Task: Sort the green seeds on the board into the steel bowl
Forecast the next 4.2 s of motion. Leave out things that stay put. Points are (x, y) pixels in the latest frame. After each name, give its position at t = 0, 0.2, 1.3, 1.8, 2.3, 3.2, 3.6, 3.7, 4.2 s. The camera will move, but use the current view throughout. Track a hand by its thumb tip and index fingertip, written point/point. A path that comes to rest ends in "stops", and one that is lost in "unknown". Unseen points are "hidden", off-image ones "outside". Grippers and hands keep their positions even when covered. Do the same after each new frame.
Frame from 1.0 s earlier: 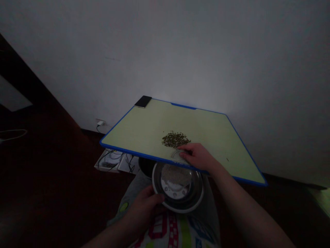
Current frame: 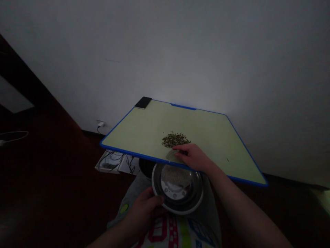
small clear plastic scraper: (172, 156) (175, 159) (191, 153) (190, 153) (189, 153) (189, 153) (193, 151) (198, 149) (196, 136)
steel bowl with pale grains: (178, 186) (178, 185) (197, 185) stops
steel bowl with green seeds: (147, 168) (147, 168) (147, 168) (147, 168) (147, 168) (158, 168) (159, 173) (161, 176) (171, 180)
left hand: (168, 199)/(167, 191) (168, 198)/(167, 190) (188, 186)/(187, 179) (187, 186)/(186, 180) unknown
right hand: (176, 154)/(170, 149) (178, 160)/(172, 155) (192, 152)/(188, 147) (192, 152)/(188, 147) (193, 152)/(188, 147) (193, 152)/(188, 148) (194, 150)/(189, 146) (195, 145)/(191, 142) (199, 134)/(196, 132)

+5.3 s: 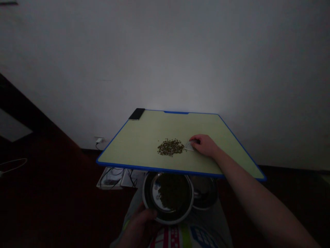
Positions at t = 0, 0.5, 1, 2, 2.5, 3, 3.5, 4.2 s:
small clear plastic scraper: (189, 146) (187, 145) (189, 144) (183, 140) (185, 143) (187, 146) stops
right hand: (193, 143)/(188, 142) (192, 143)/(188, 142) (193, 141)/(190, 140) (186, 137)/(182, 135) (189, 140)/(184, 138) (191, 143)/(186, 141) stops

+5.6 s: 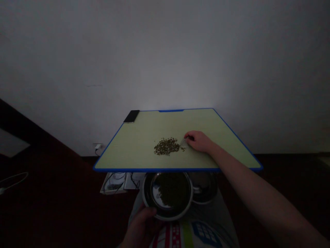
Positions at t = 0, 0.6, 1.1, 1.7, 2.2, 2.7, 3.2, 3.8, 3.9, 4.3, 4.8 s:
small clear plastic scraper: (184, 143) (184, 145) (184, 143) (184, 148) (182, 150) (182, 151) (183, 153) (182, 149) (181, 150) (178, 153) (181, 153)
small bunch of green seeds: (183, 149) (184, 151) (184, 151) (183, 152) (181, 156) (181, 157) (182, 158) (181, 158) (181, 158) (181, 158) (180, 163)
right hand: (187, 140)/(184, 139) (187, 143)/(184, 142) (187, 141)/(184, 140) (187, 145)/(185, 145) (185, 148)/(182, 149) (187, 148)/(184, 149) (187, 150)/(185, 151) (185, 147)/(183, 148) (184, 148)/(181, 148) (180, 150)/(177, 150) (184, 150)/(181, 150)

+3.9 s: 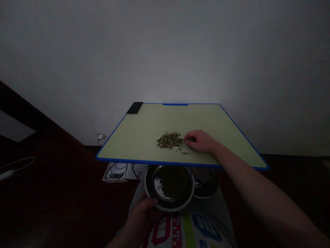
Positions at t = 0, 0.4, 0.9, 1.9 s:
small clear plastic scraper: (184, 145) (181, 147) (184, 147) (178, 154)
small bunch of green seeds: (183, 152) (183, 153) (183, 157) (179, 161)
right hand: (187, 143)/(184, 143) (183, 144)/(179, 144) (187, 145)/(184, 144) (182, 152)/(179, 153)

